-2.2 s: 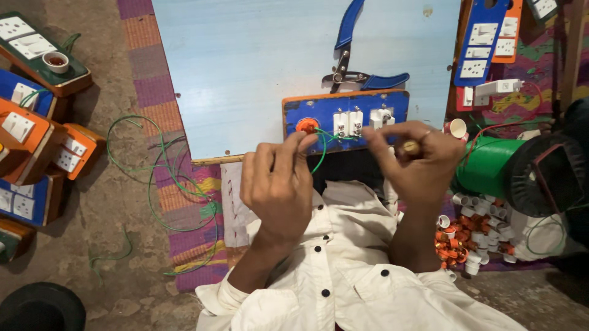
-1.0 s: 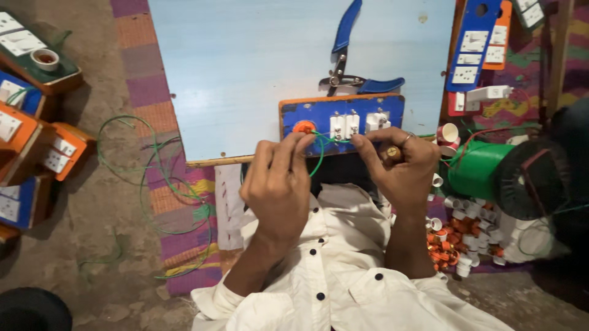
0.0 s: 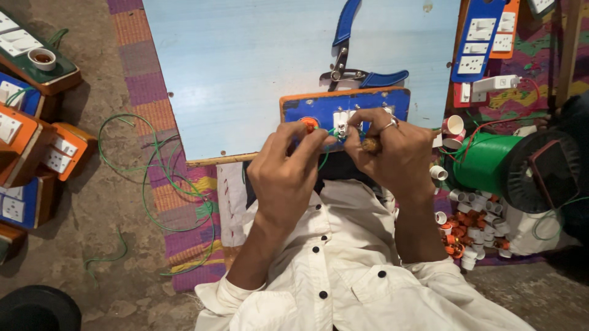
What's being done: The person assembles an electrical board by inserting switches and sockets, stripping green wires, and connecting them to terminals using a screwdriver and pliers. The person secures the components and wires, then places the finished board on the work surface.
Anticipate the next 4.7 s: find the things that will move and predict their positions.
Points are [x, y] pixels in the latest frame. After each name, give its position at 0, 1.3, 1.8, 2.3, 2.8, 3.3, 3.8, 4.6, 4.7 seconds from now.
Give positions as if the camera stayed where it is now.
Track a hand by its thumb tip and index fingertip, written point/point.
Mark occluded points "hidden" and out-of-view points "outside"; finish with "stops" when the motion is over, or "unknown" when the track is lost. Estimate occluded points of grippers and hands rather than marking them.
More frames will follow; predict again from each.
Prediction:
short blue switch panel: [346, 115] [346, 115] [346, 115] [346, 115] [346, 115] [346, 115] [346, 115] [288, 180] [304, 174]
yellow-handled screwdriver: [371, 144] [398, 139] [386, 140] [400, 139] [392, 139] [416, 146] [341, 63] [333, 62] [333, 62]
short green wire loop: [329, 147] [330, 135] [330, 135] [334, 138] [338, 142] [342, 145] [322, 151] [306, 193] [318, 200]
left hand: [326, 141]/[321, 131] [367, 137]/[359, 122] [368, 139]/[361, 122] [368, 133]/[364, 120] [367, 132]/[363, 121] [374, 137]/[347, 109] [348, 162]/[303, 131] [293, 183]/[310, 151] [291, 181]/[311, 153]
right hand: [351, 127]/[358, 123] [415, 147]/[442, 146] [416, 153]/[409, 142] [429, 151]/[441, 142] [413, 150]/[420, 138] [438, 145]/[462, 133] [366, 84]/[381, 57] [365, 184]/[396, 206] [355, 238]/[384, 242]

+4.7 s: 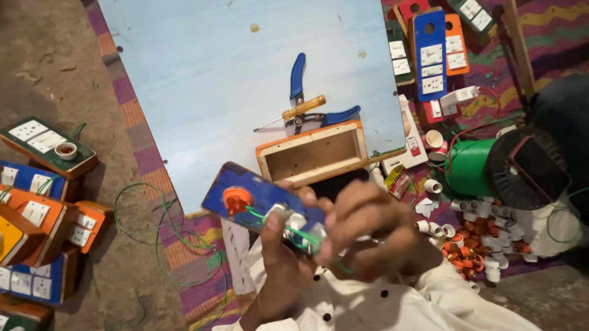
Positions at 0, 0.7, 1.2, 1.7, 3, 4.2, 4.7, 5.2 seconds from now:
short blue switch panel: [269, 210] [389, 236] [324, 257] [344, 123] [326, 155] hidden outside hidden
short wooden box with orange sides: [311, 154] [311, 154] [311, 154] [309, 163] [325, 131] [36, 191] outside hidden
long blue switch panel: [430, 56] [430, 56] [430, 56] [430, 56] [429, 63] [299, 128] stops
long wooden box with orange sides: hidden hidden hidden hidden [414, 75] [292, 131] stops
short green wire loop: [293, 231] [381, 272] hidden hidden [331, 194] [21, 216] hidden hidden
left hand: [273, 219]/[291, 190] [378, 257]/[404, 237] [401, 179]/[368, 127] [315, 165]/[318, 149] [311, 187]/[315, 149] [29, 224]/[15, 209] outside [99, 227]/[81, 222]
right hand: [313, 257]/[342, 256] [433, 288]/[443, 263] [343, 232]/[386, 187] [341, 153]/[371, 121] [421, 55]/[454, 27] [325, 166]/[319, 115] [474, 145]/[480, 146] [417, 219]/[439, 203]

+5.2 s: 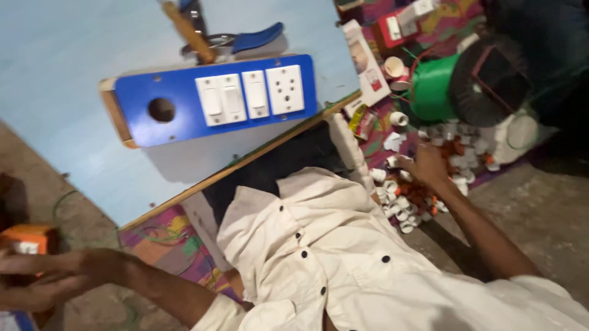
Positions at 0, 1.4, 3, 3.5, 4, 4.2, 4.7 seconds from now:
long blue switch panel: [217, 99] [217, 99] [217, 99] [217, 99] [217, 94] [225, 101] [248, 103]
orange bulb holder base: hidden [354, 146] [164, 192] [151, 181] [180, 151] [175, 169] [176, 198]
white bulb holder collar: hidden [353, 154] [497, 44] [454, 12] [394, 63] [373, 82] [325, 122]
left hand: [13, 263]/outside [346, 192]/[338, 158] [154, 201]/[168, 176] [156, 177]/[157, 165] [192, 146]/[171, 140] [190, 164]/[166, 155] [196, 204]/[165, 193]
right hand: [384, 156]/[404, 134] [358, 166]/[344, 144] [513, 35]/[514, 21] outside [242, 139]/[200, 62] [253, 135]/[201, 79] [289, 174]/[254, 97]

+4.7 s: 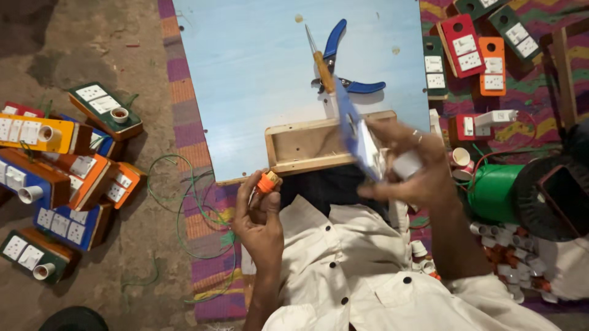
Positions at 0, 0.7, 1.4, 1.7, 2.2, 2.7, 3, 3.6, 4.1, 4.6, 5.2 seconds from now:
long blue switch panel: [357, 133] [311, 210] [306, 220] [307, 218] [310, 225] [315, 230] [328, 234] [322, 229] [322, 229] [316, 254] [270, 219]
orange bulb holder base: [267, 183] [296, 189] [292, 199] [291, 203] [303, 216] [306, 227] [321, 230] [316, 223] [316, 225] [310, 249] [230, 194]
white bulb holder collar: [406, 165] [341, 224] [329, 192] [309, 201] [316, 205] [324, 222] [338, 225] [333, 222] [332, 224] [322, 236] hidden
left hand: [278, 194]/[262, 176] [293, 201]/[290, 182] [288, 212]/[292, 187] [290, 214]/[297, 188] [299, 226]/[308, 203] [299, 253]/[318, 224] [319, 260]/[334, 228] [310, 254]/[333, 222] [307, 258]/[332, 226] [310, 252]/[301, 214] [231, 231]/[263, 200]
right hand: [361, 195]/[361, 131] [320, 250]/[311, 210] [323, 204]/[315, 185] [310, 214]/[305, 183] [349, 204]/[331, 199] [341, 249]/[327, 205] [340, 234]/[333, 220] [338, 234]/[330, 212] [337, 237]/[330, 209] [326, 238]/[321, 228] [327, 157]/[317, 161]

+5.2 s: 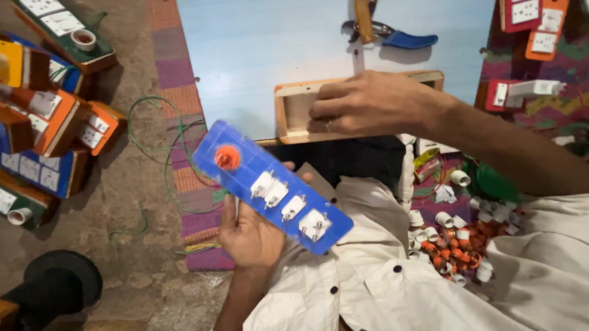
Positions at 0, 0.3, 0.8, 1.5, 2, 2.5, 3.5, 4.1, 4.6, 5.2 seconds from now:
long blue switch panel: [272, 188] [266, 175] [276, 160] [282, 160] [302, 183] [271, 163] [269, 158] [282, 161] [293, 171] [279, 164]
orange bulb holder base: [227, 157] [236, 143] [263, 137] [277, 146] [315, 183] [257, 141] [262, 145] [290, 156] [307, 174] [283, 162]
white bulb holder collar: hidden hidden hidden [243, 141] [286, 183] hidden hidden [259, 152] [278, 170] [250, 159]
left hand: [228, 200]/[265, 166] [226, 190]/[279, 144] [256, 190]/[297, 148] [275, 202]/[297, 172] [306, 224]/[306, 157] [240, 191]/[295, 151] [252, 200]/[292, 148] [279, 210]/[297, 148] [289, 222]/[312, 162] [276, 215]/[299, 151]
right hand: [345, 121]/[332, 124] [340, 134]/[325, 123] [317, 195]/[312, 181] [312, 190]/[315, 181] [321, 186]/[331, 193] [404, 130]/[373, 122] [324, 201]/[323, 188] [325, 201]/[322, 190] [320, 192]/[329, 195] [320, 195]/[326, 195]

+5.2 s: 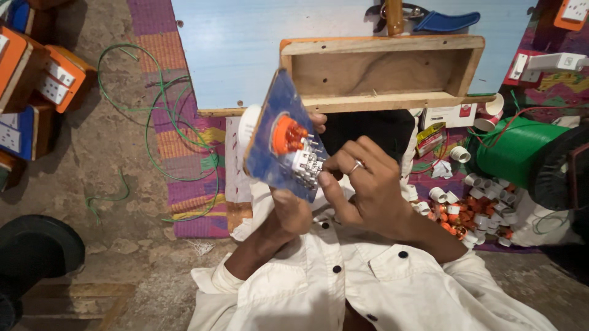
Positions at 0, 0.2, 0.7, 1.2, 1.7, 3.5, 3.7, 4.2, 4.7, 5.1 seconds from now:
blue-handled wire stripper pliers: [410, 13] [410, 13] [410, 13] [410, 13] [410, 13] hidden [484, 142] [402, 154] [433, 146] outside
long blue switch panel: [287, 140] [294, 150] [290, 165] [378, 89] [369, 74] [380, 76] [380, 76] [380, 76] [380, 76] [368, 78]
orange bulb holder base: [288, 135] [304, 151] [291, 163] [323, 96] [312, 77] stops
white bulb holder collar: [248, 129] [265, 146] [249, 161] hidden hidden hidden hidden hidden hidden hidden
long green wire: [159, 107] [159, 107] [159, 107] [159, 107] [159, 107] [197, 172] [244, 185] [250, 178] [246, 169] [233, 148]
left hand: [279, 197]/[305, 121] [293, 227]/[307, 146] [299, 226]/[310, 137] [309, 170]/[314, 140] [268, 120]/[242, 85] [175, 174]/[196, 153] [335, 148]/[346, 133] [380, 142]/[376, 126] [397, 154]/[341, 183] [391, 109]/[363, 98]
right hand: [325, 172]/[331, 171] [325, 159]/[330, 172] [323, 167]/[330, 179] [395, 124]/[428, 60] [398, 121]/[408, 50] outside [486, 172]/[441, 138] [377, 165]/[385, 129] [405, 158]/[408, 138] [342, 5]/outside

